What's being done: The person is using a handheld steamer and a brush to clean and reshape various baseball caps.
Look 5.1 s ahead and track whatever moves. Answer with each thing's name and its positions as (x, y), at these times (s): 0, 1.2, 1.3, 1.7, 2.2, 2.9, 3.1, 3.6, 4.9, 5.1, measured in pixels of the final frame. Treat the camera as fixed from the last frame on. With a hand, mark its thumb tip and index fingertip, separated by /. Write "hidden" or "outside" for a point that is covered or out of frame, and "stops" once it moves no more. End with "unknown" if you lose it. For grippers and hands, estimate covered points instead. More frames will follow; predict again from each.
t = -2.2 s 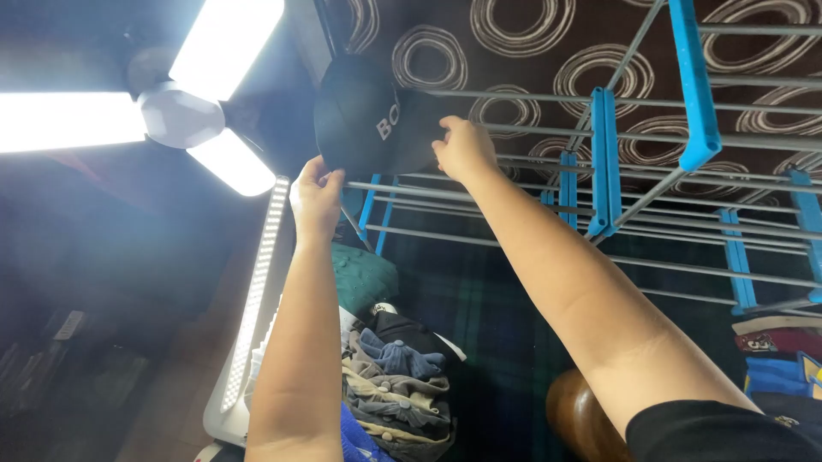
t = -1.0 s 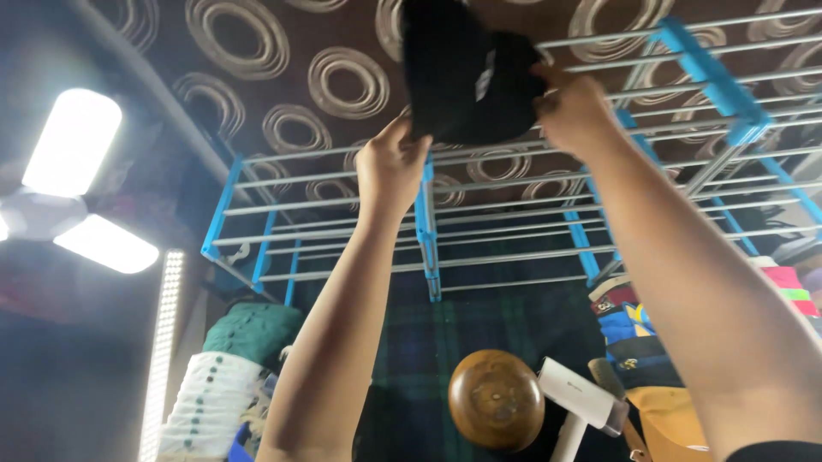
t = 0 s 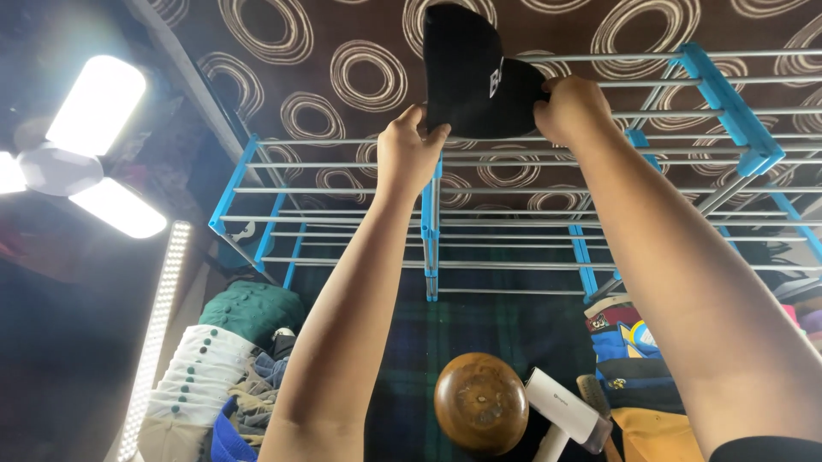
mustard yellow cap: hidden outside outside outside outside outside outside (543, 436) (623, 364) (638, 402)
left hand: (445, 128)/(442, 118) (644, 461)/(639, 447) outside/(649, 440) (681, 452)/(669, 410) (702, 444)/(684, 401) outside (664, 407)/(658, 375) (517, 444)/(512, 440) (588, 411)/(595, 393) (578, 444)/(613, 446)
right hand: (542, 104)/(536, 95) outside outside outside outside outside outside (547, 435)/(548, 413) (572, 371)/(570, 364) (567, 375)/(555, 364)

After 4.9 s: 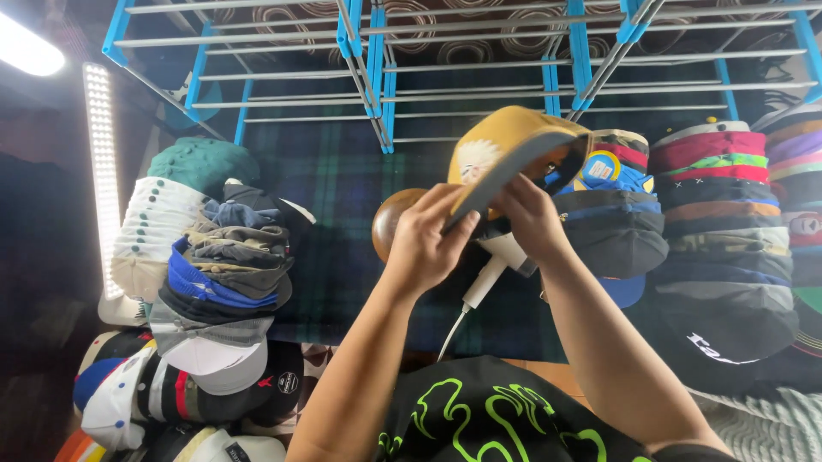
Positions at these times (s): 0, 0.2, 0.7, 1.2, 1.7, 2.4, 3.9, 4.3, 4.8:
mustard yellow cap: (511, 154) (519, 190) (425, 163) (425, 168) (428, 195) (424, 210) (418, 240) (416, 246) (403, 256)
left hand: (480, 212)/(488, 193) (466, 241)/(492, 236) (399, 223)/(425, 220) (359, 213)/(358, 190) (454, 265)/(441, 201) (375, 161)/(378, 167) (381, 258)/(377, 235) (368, 252)/(367, 228) (353, 217)/(361, 203)
right hand: (490, 191)/(490, 186) (485, 195)/(477, 187) (483, 219)/(448, 207) (471, 222)/(470, 205) (469, 242)/(455, 241) (480, 246)/(484, 225) (468, 247)/(471, 243) (475, 248)/(478, 243) (461, 209)/(467, 201)

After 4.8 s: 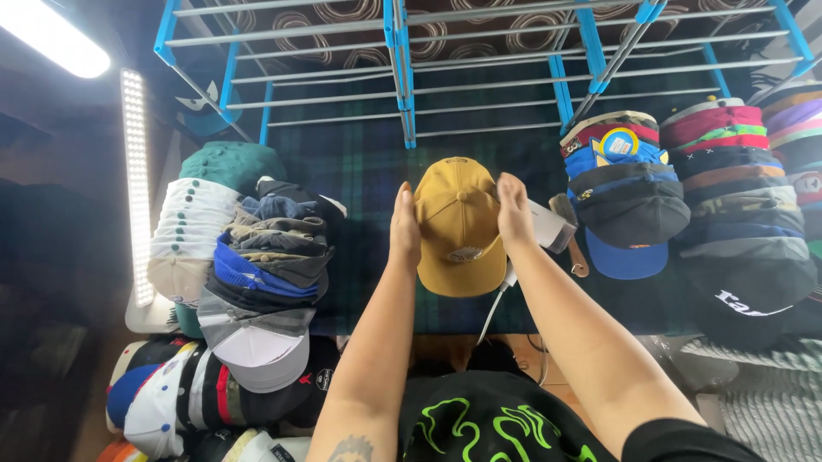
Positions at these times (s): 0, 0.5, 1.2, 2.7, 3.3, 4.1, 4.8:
left hand: (404, 192)/(405, 183) (406, 197)/(414, 196) (404, 199)/(412, 198) (421, 199)/(415, 193) (427, 205)/(412, 196) (445, 196)/(430, 176) (410, 251)/(394, 246)
right hand: (505, 180)/(505, 175) (505, 185)/(499, 187) (500, 179)/(492, 193) (490, 197)/(495, 187) (485, 196)/(495, 184) (479, 196)/(483, 178) (500, 249)/(501, 236)

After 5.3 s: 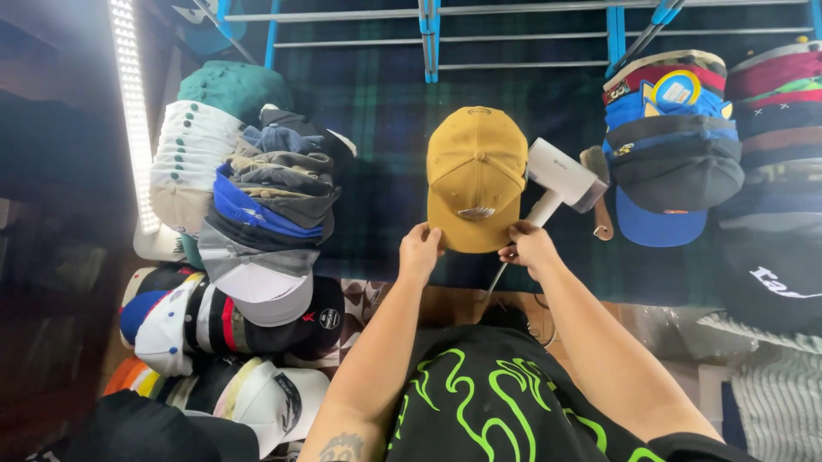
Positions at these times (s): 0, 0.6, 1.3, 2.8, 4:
white handheld steamer: (561, 178) (561, 178) (554, 172) (553, 185) (358, 167)
wooden brush: (597, 177) (597, 177) (597, 177) (618, 146) (560, 179)
left hand: (439, 228)/(432, 225) (420, 149)/(417, 144) (423, 161)/(421, 161) (554, 224)/(538, 211) (381, 189)/(373, 191)
right hand: (511, 228)/(512, 225) (513, 156)/(525, 146) (562, 171)/(567, 167) (600, 199)/(612, 190) (563, 218)/(561, 215)

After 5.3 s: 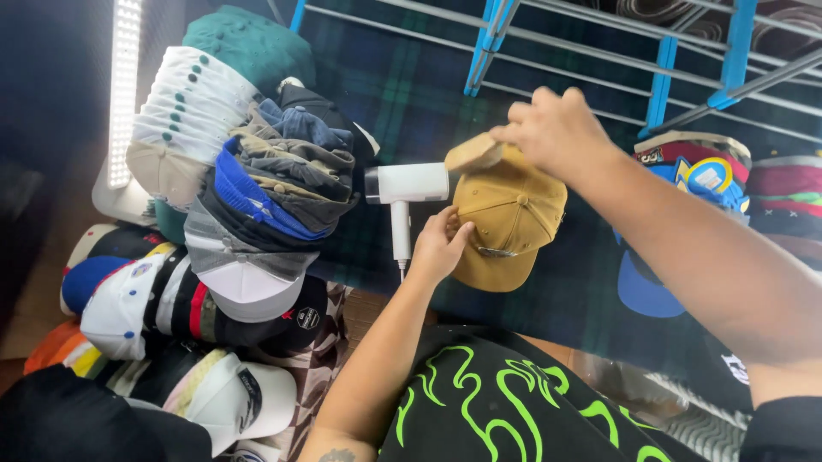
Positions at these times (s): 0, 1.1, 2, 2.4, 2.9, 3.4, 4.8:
wooden brush: (478, 153) (447, 183) (505, 127) (525, 130) (511, 113) (542, 144) (545, 136)
left hand: (470, 225)/(456, 209) (493, 233)/(460, 227) (492, 208)/(465, 185) (494, 195)/(463, 181) (494, 190)/(461, 180) (495, 190)/(463, 179) (509, 185)/(468, 175)
right hand: (511, 134)/(508, 137) (445, 153)/(457, 160) (539, 94)/(522, 113) (543, 106)/(547, 111) (554, 108)/(545, 110) (582, 146)/(572, 142) (590, 160)/(578, 146)

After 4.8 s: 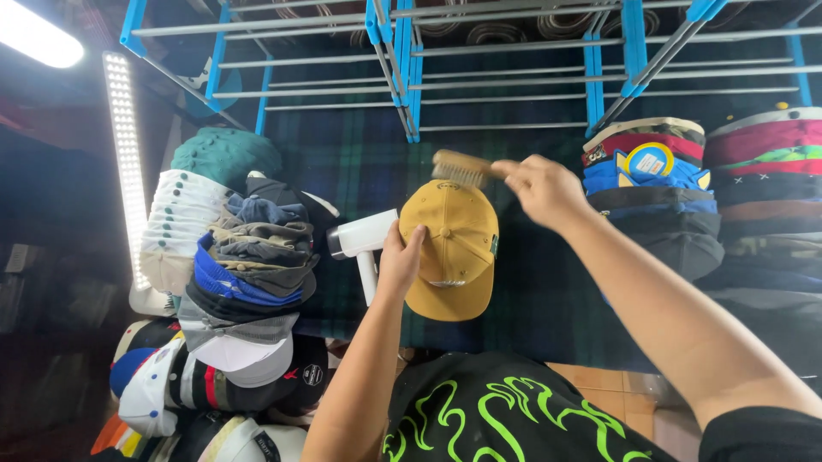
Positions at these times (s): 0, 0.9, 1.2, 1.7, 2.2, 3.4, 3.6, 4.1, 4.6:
wooden brush: (465, 167) (458, 209) (445, 203) (512, 206) (511, 192) (513, 228) (531, 223) (503, 232) (509, 234)
left hand: (426, 221)/(401, 219) (426, 235)/(402, 212) (426, 250)/(400, 220) (434, 262)/(413, 228) (441, 258)/(414, 228) (495, 253)/(489, 233) (493, 252)/(492, 243) (470, 224)/(461, 225) (464, 215)/(450, 213)
right hand: (509, 178)/(496, 168) (499, 228)/(486, 212) (487, 224)/(473, 208) (532, 232)/(532, 217) (536, 229)/(535, 208) (531, 261)/(530, 240) (542, 268)/(546, 244) (504, 278)/(515, 255) (502, 288)/(518, 265)

